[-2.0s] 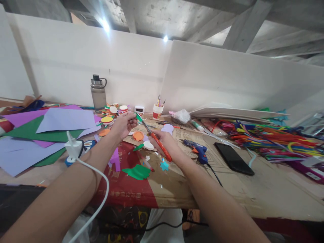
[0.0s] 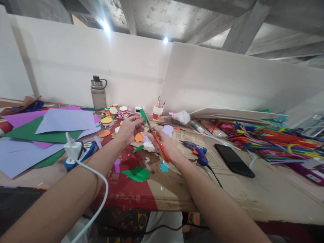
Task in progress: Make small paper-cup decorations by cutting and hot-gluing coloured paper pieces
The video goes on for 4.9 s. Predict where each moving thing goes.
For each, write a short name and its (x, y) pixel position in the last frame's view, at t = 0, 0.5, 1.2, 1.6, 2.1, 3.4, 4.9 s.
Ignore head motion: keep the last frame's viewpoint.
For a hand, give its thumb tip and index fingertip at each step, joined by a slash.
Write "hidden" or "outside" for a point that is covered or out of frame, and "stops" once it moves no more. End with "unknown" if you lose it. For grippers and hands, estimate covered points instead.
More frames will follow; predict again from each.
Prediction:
red-handled scissors: (155, 136) (156, 136) (155, 137) (155, 137) (158, 135) (165, 152) (165, 152)
small green paper leaf: (143, 115) (143, 116) (143, 116) (143, 116) (140, 116) (151, 127) (156, 148)
left hand: (147, 120)/(143, 120) (147, 121)/(142, 121) (146, 121)/(143, 122) (146, 121)/(143, 122) (144, 120)/(140, 119) (152, 128)/(148, 132) (145, 133)/(145, 132)
right hand: (147, 136)/(149, 135) (147, 137)/(149, 137) (147, 137)/(148, 138) (147, 135)/(148, 138) (149, 132)/(150, 136) (157, 129)/(155, 130) (159, 145)/(159, 147)

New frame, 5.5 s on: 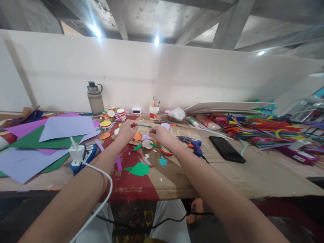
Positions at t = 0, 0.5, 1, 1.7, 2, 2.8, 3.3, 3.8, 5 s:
lavender paper circle: (146, 137) (147, 135) (149, 132) (145, 126) (145, 125) (142, 125) (140, 127) stops
blue hot glue gun: (194, 144) (194, 144) (194, 144) (194, 144) (194, 144) (194, 144) (190, 143) (192, 140) (161, 123)
left hand: (137, 126)/(139, 126) (136, 127)/(138, 127) (135, 126)/(137, 126) (146, 127)/(144, 129) (146, 125)/(144, 128) (142, 125)/(140, 124) (141, 125)/(140, 124) stops
right hand: (151, 135)/(150, 135) (144, 140)/(147, 139) (148, 127)/(150, 125) (150, 126)/(147, 125) (150, 124)/(149, 126) (154, 119)/(154, 121) (186, 138)/(191, 138) (195, 142)/(201, 144) (158, 131)/(157, 127)

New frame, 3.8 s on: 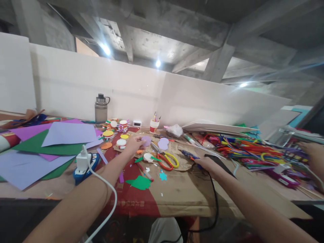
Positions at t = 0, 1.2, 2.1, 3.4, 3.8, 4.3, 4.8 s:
lavender paper circle: (146, 141) (145, 141) (140, 133) (125, 121) (122, 121) (135, 130) (146, 139)
blue hot glue gun: (191, 157) (165, 138) (169, 135) (170, 135) (170, 135) (168, 136) (165, 137)
left hand: (148, 141)/(147, 139) (147, 140)/(146, 140) (139, 132)/(137, 131) (126, 122)/(123, 122) (123, 121)/(119, 120) (134, 129)/(132, 128) (146, 138)/(143, 138)
right hand: (194, 159)/(199, 162) (161, 145)/(161, 141) (164, 141)/(165, 140) (165, 141)/(165, 139) (165, 142)/(165, 140) (164, 142)/(164, 139) (162, 144)/(161, 140)

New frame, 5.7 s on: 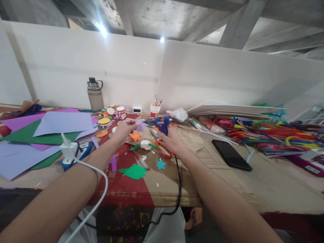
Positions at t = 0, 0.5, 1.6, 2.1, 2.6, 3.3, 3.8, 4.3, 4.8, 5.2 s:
small green paper leaf: (135, 147) (135, 147) (135, 147) (135, 147) (135, 147) (134, 148) (133, 143) (148, 124) stops
lavender paper circle: (140, 126) (140, 126) (140, 126) (138, 123) (134, 120) (130, 118) (133, 120) (142, 126) (144, 127) (144, 128)
blue hot glue gun: (161, 123) (162, 123) (162, 122) (177, 119) (185, 139) stops
left hand: (141, 125)/(139, 124) (142, 125)/(140, 124) (142, 126)/(140, 124) (139, 122)/(136, 121) (135, 119)/(133, 120) (130, 117)/(128, 117) (133, 120)/(132, 119) (142, 125)/(141, 124) (144, 126)/(144, 125) (147, 127)/(145, 125)
right hand: (158, 130)/(157, 126) (158, 130)/(158, 125) (158, 130)/(158, 124) (173, 125)/(173, 124) (187, 132)/(190, 136) (137, 149)/(138, 146) (139, 144)/(138, 144) (150, 123)/(151, 125) stops

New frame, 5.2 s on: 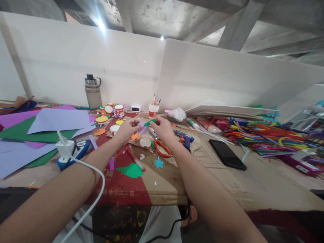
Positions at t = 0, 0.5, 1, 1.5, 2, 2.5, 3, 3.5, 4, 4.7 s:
small green paper leaf: (149, 123) (149, 124) (146, 122) (149, 122) (150, 122) (151, 120) (150, 120) (148, 118) (150, 113) hidden
left hand: (146, 126)/(144, 124) (146, 127)/(144, 125) (143, 125)/(141, 124) (145, 126)/(143, 125) (145, 126)/(144, 126) (144, 125)/(144, 127) (144, 124)/(143, 127) (143, 123)/(144, 122) (140, 122)/(140, 126) (132, 131)/(127, 134)
right hand: (151, 122)/(151, 125) (151, 123)/(151, 125) (145, 125)/(144, 126) (145, 125)/(146, 128) (145, 125)/(146, 129) (146, 123)/(146, 127) (145, 122)/(147, 126) (143, 122)/(142, 119) (145, 122)/(146, 125) unknown

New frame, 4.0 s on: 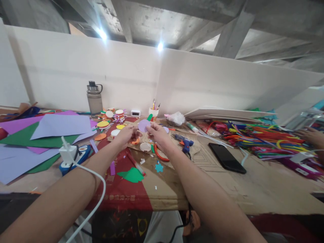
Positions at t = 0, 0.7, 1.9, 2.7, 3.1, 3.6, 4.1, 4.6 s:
small green paper leaf: (150, 117) hidden (147, 122) (146, 124) (146, 124) (145, 122) (145, 124) (142, 122)
lavender paper circle: (144, 126) hidden (143, 131) (146, 132) (146, 133) (146, 132) (145, 134) (143, 132)
orange-topped paper cup piece: (136, 141) (134, 140) (142, 136) hidden hidden hidden hidden hidden
left hand: (140, 127)/(140, 130) (132, 136)/(128, 138) (143, 129)/(142, 127) (144, 129)/(146, 127) (145, 130)/(147, 128) (145, 129)/(147, 127) (147, 131)/(144, 130) (147, 133)/(144, 130)

